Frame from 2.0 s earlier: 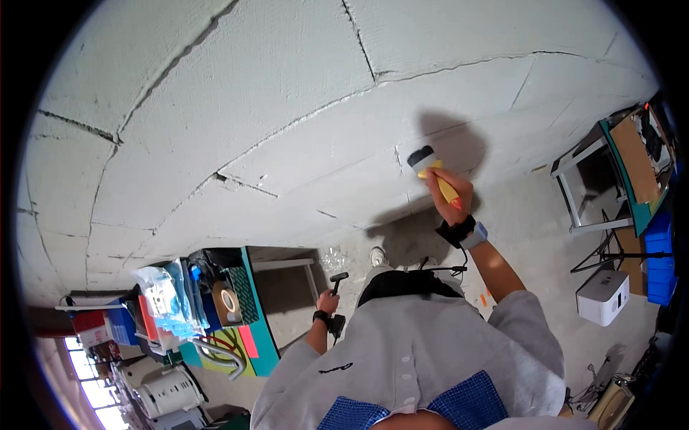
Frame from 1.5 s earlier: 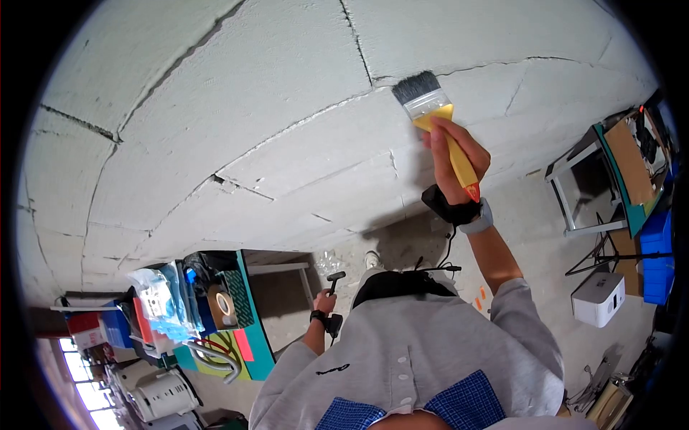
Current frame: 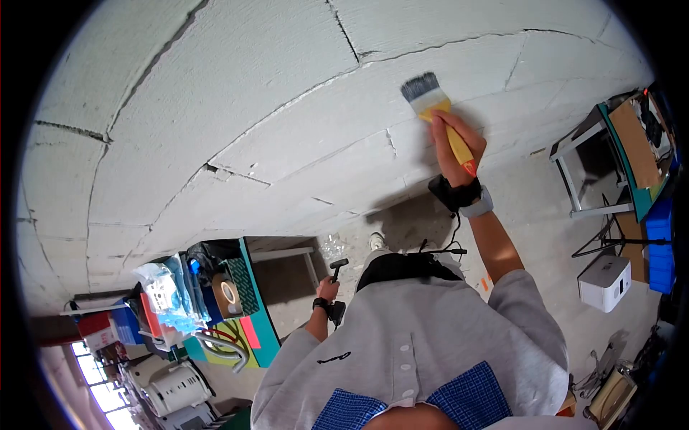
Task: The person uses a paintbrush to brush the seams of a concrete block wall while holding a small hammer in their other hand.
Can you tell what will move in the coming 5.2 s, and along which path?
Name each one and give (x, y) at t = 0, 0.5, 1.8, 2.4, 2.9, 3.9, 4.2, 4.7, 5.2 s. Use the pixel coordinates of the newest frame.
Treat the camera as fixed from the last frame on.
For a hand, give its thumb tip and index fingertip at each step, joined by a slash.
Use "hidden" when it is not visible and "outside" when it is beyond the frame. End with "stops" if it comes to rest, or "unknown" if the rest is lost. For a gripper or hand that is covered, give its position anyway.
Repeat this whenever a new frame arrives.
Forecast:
yellow-handled paintbrush: (440, 117) (445, 130) (440, 136) (440, 134) (445, 136) (444, 140) (445, 141) (450, 110) (460, 99)
small black hammer: (336, 272) (338, 271) (340, 270) (338, 272) (338, 269) (335, 266) (332, 257) (326, 242) (336, 242)
left hand: (338, 280)/(334, 274) (339, 279)/(334, 273) (341, 279)/(336, 274) (340, 280)/(335, 276) (338, 278)/(334, 273) (336, 274)/(332, 270) (332, 266)/(330, 262) (325, 249)/(324, 246) (337, 248)/(335, 246)
right hand: (438, 116)/(437, 110) (441, 127)/(439, 121) (435, 135)/(435, 130) (440, 131)/(437, 130) (443, 135)/(442, 130) (444, 137)/(443, 133) (442, 138)/(442, 134) (453, 109)/(451, 101) (462, 98)/(457, 92)

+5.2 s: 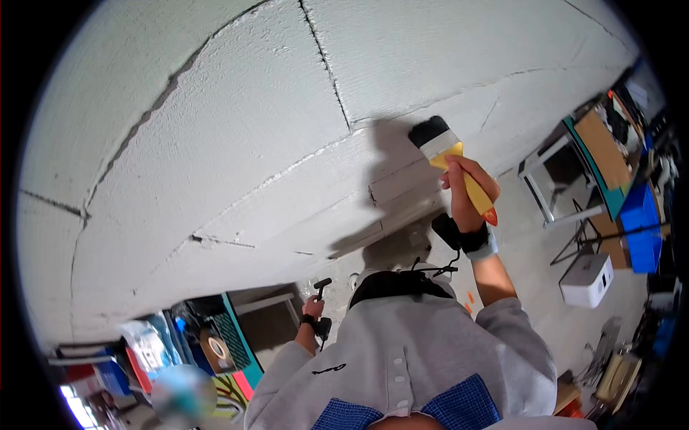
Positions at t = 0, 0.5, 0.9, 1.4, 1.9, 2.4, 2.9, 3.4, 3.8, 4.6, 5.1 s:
yellow-handled paintbrush: (452, 163) (465, 156) (459, 159) (452, 161) (451, 168) (455, 173) (451, 170) (451, 178) stops
small black hammer: (321, 291) (335, 310) (331, 296) (331, 303) (334, 304) stops
left hand: (323, 298)/(320, 295) (338, 316)/(332, 313) (335, 305)/(329, 301) (334, 310)/(329, 307) (337, 311)/(332, 308) stops
right hand: (454, 163)/(449, 156) (460, 160)/(457, 153) (458, 161)/(457, 153) (453, 162)/(450, 156) (450, 166)/(448, 160) (453, 171)/(450, 166) (450, 173)/(448, 168) (448, 175)/(446, 171) (449, 179)/(447, 175) stops

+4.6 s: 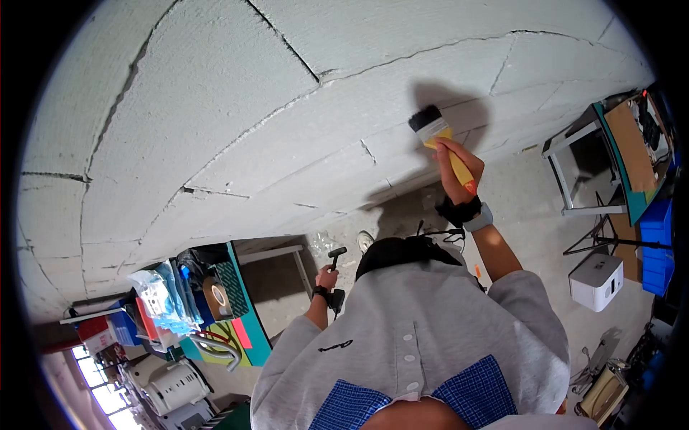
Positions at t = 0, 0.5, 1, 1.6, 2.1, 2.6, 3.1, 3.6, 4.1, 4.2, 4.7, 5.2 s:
yellow-handled paintbrush: (444, 144) (446, 144) (459, 147) (466, 103) (469, 110) (473, 103) (466, 108) (465, 122) (467, 123) (467, 121) (467, 131) (469, 135)
right hand: (442, 142)/(440, 137) (444, 142)/(443, 137) (456, 142)/(454, 138) (464, 101)/(463, 95) (468, 110)/(466, 102) (472, 104)/(468, 98) (469, 111)/(464, 105) (464, 119)/(461, 113) (467, 122)/(464, 118) (469, 119)/(464, 113) (466, 126)/(463, 123) (469, 131)/(465, 128)

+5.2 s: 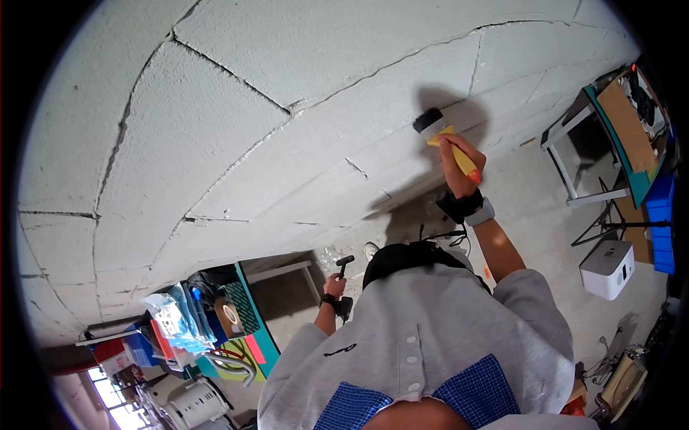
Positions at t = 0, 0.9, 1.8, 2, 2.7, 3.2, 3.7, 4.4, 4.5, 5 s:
yellow-handled paintbrush: (447, 142) (459, 138) (455, 111) (458, 96) (465, 119) (464, 115) (462, 124) (467, 130) (465, 128) (468, 137)
right hand: (445, 138)/(443, 135) (457, 137)/(453, 136) (459, 107)/(453, 105) (460, 94)/(452, 90) (464, 118)/(460, 115) (464, 115)/(461, 111) (461, 123)/(458, 120) (465, 129)/(463, 126) (465, 126)/(462, 122) (465, 133)/(463, 130)

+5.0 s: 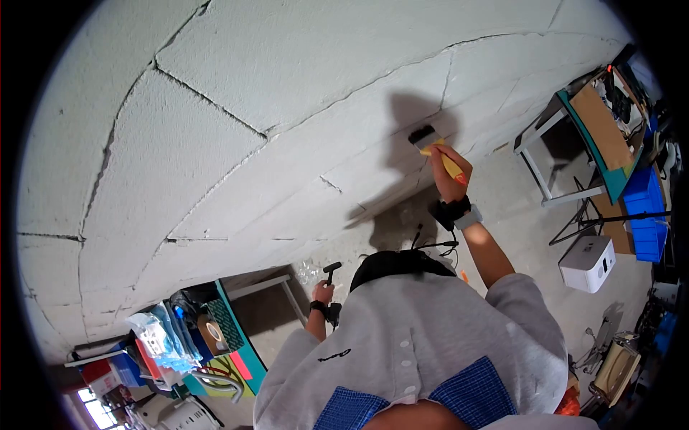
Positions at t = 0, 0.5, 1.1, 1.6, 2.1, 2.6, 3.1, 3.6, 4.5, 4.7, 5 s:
yellow-handled paintbrush: (439, 152) (459, 103) (462, 111) (460, 117) (452, 125) (450, 139) (455, 138) (476, 98) (471, 124) (464, 130) (467, 131)
small black hammer: (329, 275) (332, 276) (332, 273) (332, 275) (331, 275) (332, 270) (330, 274) (334, 269) (337, 270) (339, 272) (343, 272)
left hand: (332, 283)/(329, 280) (334, 283)/(331, 280) (334, 282)/(330, 279) (334, 283)/(331, 279) (334, 282)/(330, 279) (334, 277)/(331, 275) (333, 281)/(330, 278) (337, 277)/(334, 274) (340, 278)/(337, 274) (342, 280)/(338, 277) (347, 280)/(342, 277)
right hand: (436, 148)/(434, 145) (461, 104)/(456, 97) (462, 108)/(456, 105) (463, 116)/(458, 113) (455, 122)/(449, 120) (449, 134)/(445, 132) (454, 134)/(450, 130) (479, 91)/(473, 89) (472, 120)/(467, 118) (464, 128)/(460, 125) (469, 130)/(466, 128)

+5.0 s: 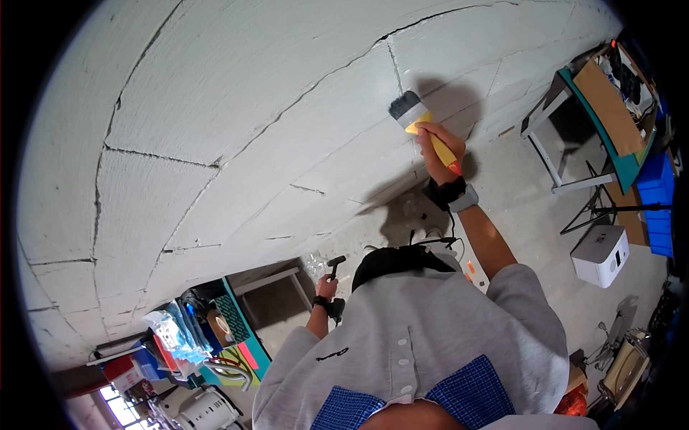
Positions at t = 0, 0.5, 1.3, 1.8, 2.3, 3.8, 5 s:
yellow-handled paintbrush: (424, 128) (471, 164) (406, 209) (123, 255) (108, 228) outside hidden
small black hammer: (334, 269) (344, 275) (351, 308) (368, 340) (350, 314) (356, 272) (364, 253)
left hand: (337, 277)/(333, 273) (347, 282)/(343, 278) (353, 315)/(352, 310) (371, 344)/(372, 342) (354, 320)/(352, 315) (358, 280)/(356, 276) (366, 260)/(364, 256)
right hand: (426, 127)/(423, 125) (470, 158)/(473, 151) (412, 203)/(403, 194) (127, 263)/(109, 243) (113, 228)/(97, 225) outside unknown

